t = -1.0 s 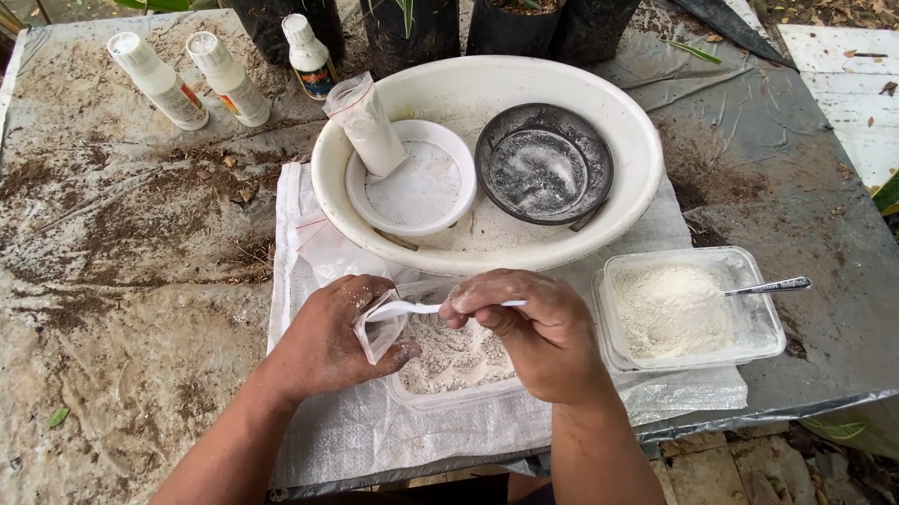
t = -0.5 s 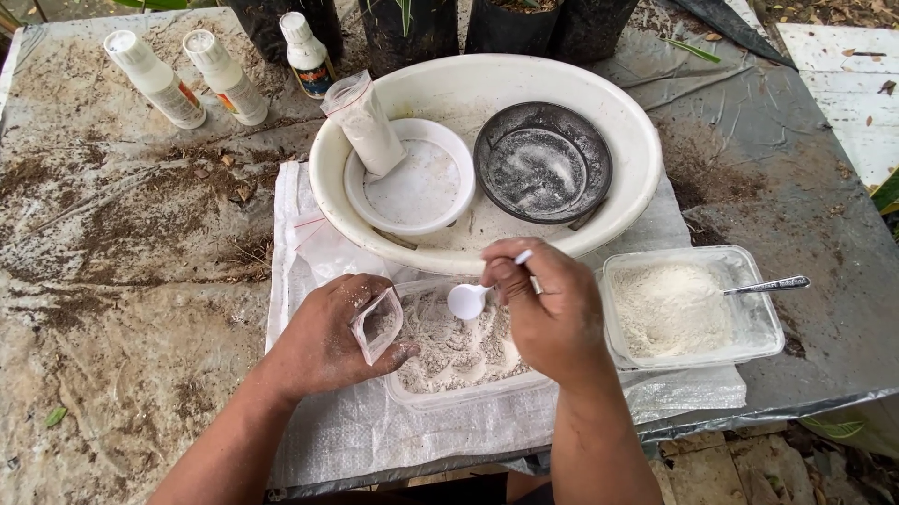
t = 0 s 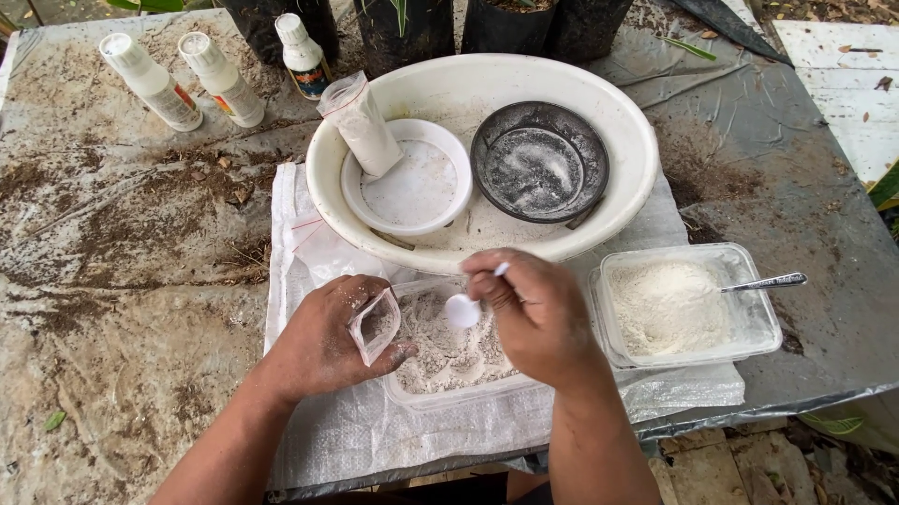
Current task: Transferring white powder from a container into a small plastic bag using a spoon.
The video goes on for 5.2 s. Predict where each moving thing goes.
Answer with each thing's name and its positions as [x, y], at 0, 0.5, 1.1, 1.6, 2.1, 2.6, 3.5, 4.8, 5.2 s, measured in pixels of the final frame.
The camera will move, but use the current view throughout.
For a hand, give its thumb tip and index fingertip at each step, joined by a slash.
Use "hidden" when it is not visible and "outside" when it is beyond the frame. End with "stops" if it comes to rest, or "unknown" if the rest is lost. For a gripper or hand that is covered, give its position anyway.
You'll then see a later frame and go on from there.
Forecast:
white plastic spoon: [475, 297] [487, 286] [498, 281] [435, 301] [481, 285] [476, 286] [461, 294] [485, 284] [412, 317]
right hand: [479, 279]/[464, 279] [494, 259]/[482, 258] [532, 238]/[514, 236] [473, 295]/[455, 294] [510, 265]/[492, 260] [490, 271]/[471, 270] [511, 276]/[491, 273] [517, 255]/[501, 252] [448, 324]/[433, 320]

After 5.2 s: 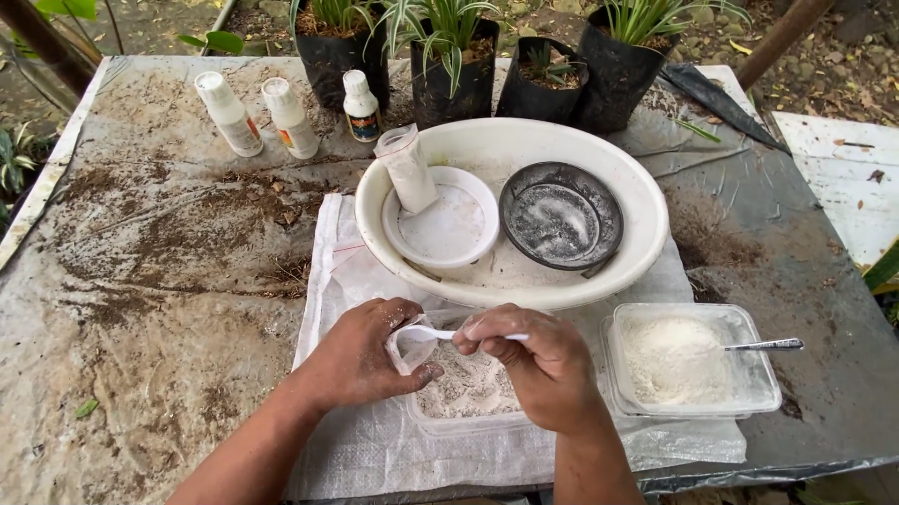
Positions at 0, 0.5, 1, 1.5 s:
white plastic spoon: [449, 335] [499, 327] [499, 317] [501, 317]
left hand: [431, 377]/[424, 317] [430, 385]/[428, 326] [403, 404]/[430, 317] [408, 388]/[428, 328]
right hand: [480, 346]/[469, 340] [515, 305]/[508, 293] [518, 299]/[507, 306] [527, 294]/[513, 300]

